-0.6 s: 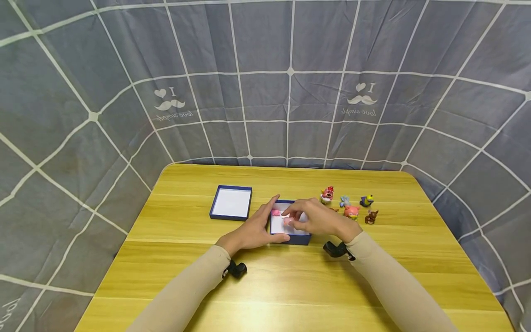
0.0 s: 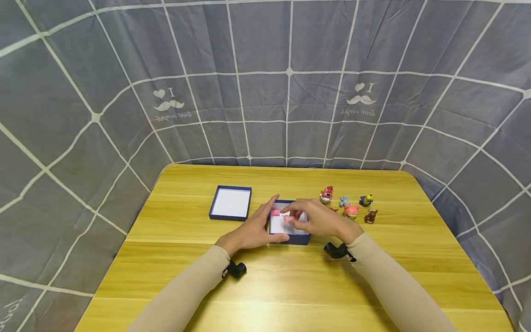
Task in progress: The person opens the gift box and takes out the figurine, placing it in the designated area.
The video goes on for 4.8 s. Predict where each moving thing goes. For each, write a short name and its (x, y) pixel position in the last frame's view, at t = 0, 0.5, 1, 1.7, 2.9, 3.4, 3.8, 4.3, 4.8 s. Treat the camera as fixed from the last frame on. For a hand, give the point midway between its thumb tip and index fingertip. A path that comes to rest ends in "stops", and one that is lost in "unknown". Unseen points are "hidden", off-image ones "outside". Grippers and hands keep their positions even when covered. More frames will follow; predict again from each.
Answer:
round light pink figurine: (288, 220) (289, 217) (290, 217) (292, 216) (295, 218) (287, 222) (277, 224) stops
right hand: (283, 218) (282, 216) (284, 216) (285, 216) (289, 218) (291, 219) (287, 219) (278, 225) (274, 225)

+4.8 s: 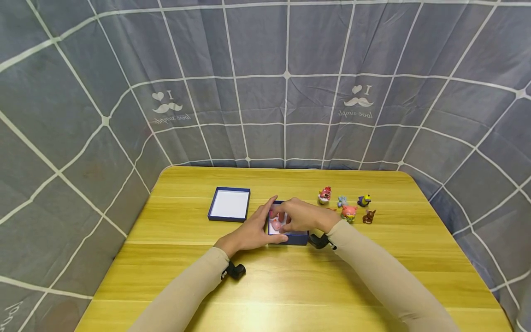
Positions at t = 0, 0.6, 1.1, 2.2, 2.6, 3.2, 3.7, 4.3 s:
round light pink figurine: (276, 224) (276, 224) (276, 224) (281, 221) (286, 221) (295, 223) (306, 224) (319, 229)
right hand: (272, 226) (271, 227) (271, 227) (277, 223) (281, 222) (291, 225) (302, 227) (314, 231)

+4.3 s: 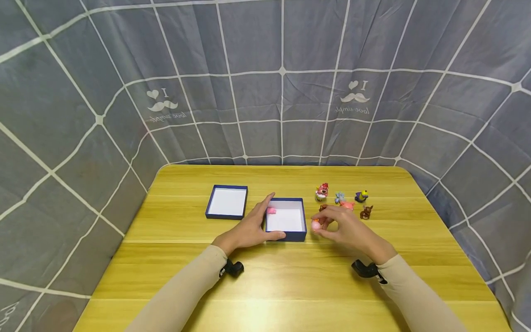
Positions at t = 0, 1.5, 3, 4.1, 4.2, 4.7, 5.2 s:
round light pink figurine: (316, 225) (329, 232) stops
right hand: (312, 227) (324, 233) (325, 228) (288, 212) (285, 212) (274, 214) (268, 217)

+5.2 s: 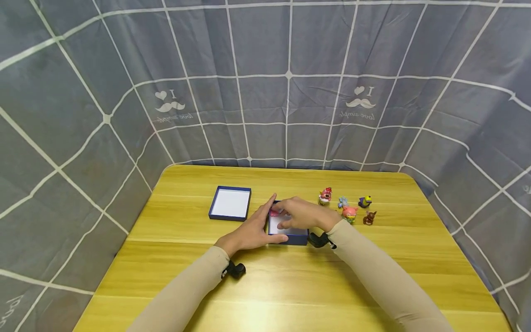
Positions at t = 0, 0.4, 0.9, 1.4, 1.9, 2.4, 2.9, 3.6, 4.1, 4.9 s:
small bright pink figurine: (275, 213) (275, 217) (275, 220) (276, 224) (278, 223) (283, 220) (285, 218) (291, 218) (298, 218) (309, 218)
right hand: (271, 219) (273, 221) (273, 223) (273, 227) (275, 225) (280, 223) (281, 222) (287, 220) (295, 221) (304, 221)

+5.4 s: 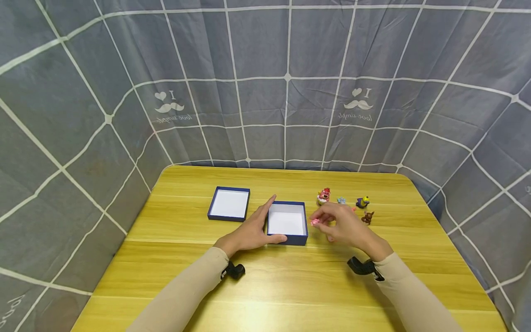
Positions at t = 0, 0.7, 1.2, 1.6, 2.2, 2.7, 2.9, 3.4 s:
small bright pink figurine: (316, 221) (328, 226) (335, 231) (339, 233) (345, 234) (349, 235) stops
right hand: (310, 224) (326, 229) (332, 234) (335, 235) (341, 237) (345, 236) stops

